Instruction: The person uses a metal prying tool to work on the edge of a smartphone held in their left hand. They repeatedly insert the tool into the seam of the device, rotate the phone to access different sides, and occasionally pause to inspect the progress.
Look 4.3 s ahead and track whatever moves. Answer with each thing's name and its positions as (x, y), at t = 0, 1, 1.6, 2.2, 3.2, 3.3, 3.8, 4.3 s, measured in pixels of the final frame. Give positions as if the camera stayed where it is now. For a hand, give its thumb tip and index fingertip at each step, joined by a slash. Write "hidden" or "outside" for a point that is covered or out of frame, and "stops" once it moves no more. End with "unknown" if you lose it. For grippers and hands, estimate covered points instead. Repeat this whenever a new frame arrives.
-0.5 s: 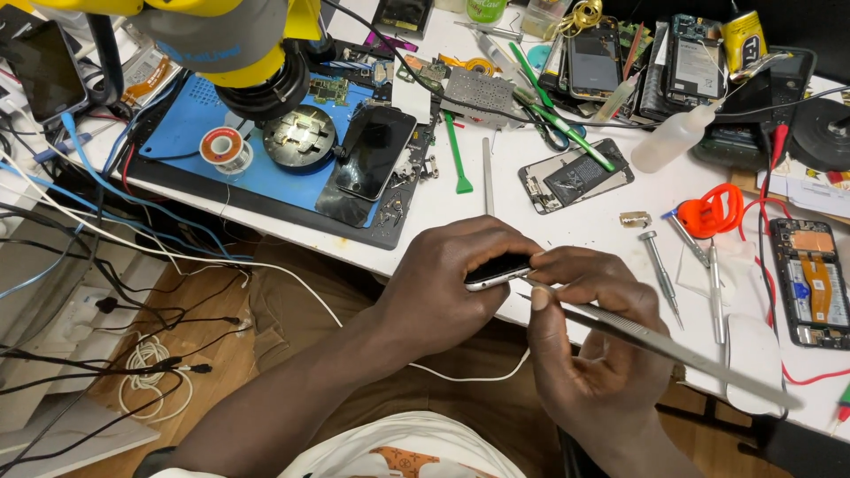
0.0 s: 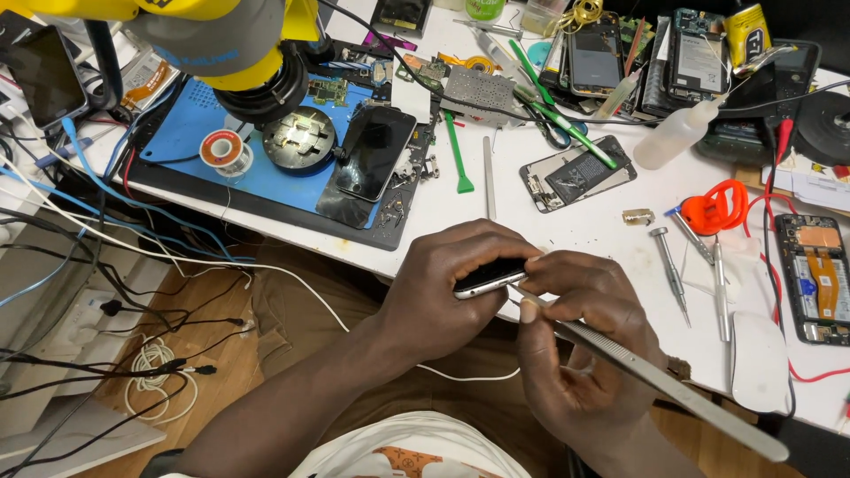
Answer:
silver-edged smartphone: (490, 278) (486, 284) (481, 288) (482, 289) (474, 404) (469, 384) (445, 302) (439, 293)
long metal tweezers (prying tool): (648, 373) (664, 342) (670, 360) (722, 321) (476, 231) (466, 233) stops
green toothbrush: (580, 138) (580, 138) (580, 138) (580, 138) (580, 138) (580, 138) (536, 162) (529, 138)
left hand: (486, 289)/(538, 255) (492, 286)/(532, 256) (488, 286)/(530, 263) (485, 296)/(532, 267) (515, 407)/(547, 379) (506, 388)/(536, 365) (463, 309)/(488, 283) (450, 292)/(483, 269)
right hand: (534, 304)/(556, 309) (533, 306)/(554, 306) (527, 316)/(541, 316) (579, 311)/(605, 301) (479, 243)/(485, 233) (529, 210)/(526, 209) (594, 145)/(571, 98) (535, 156)/(537, 121)

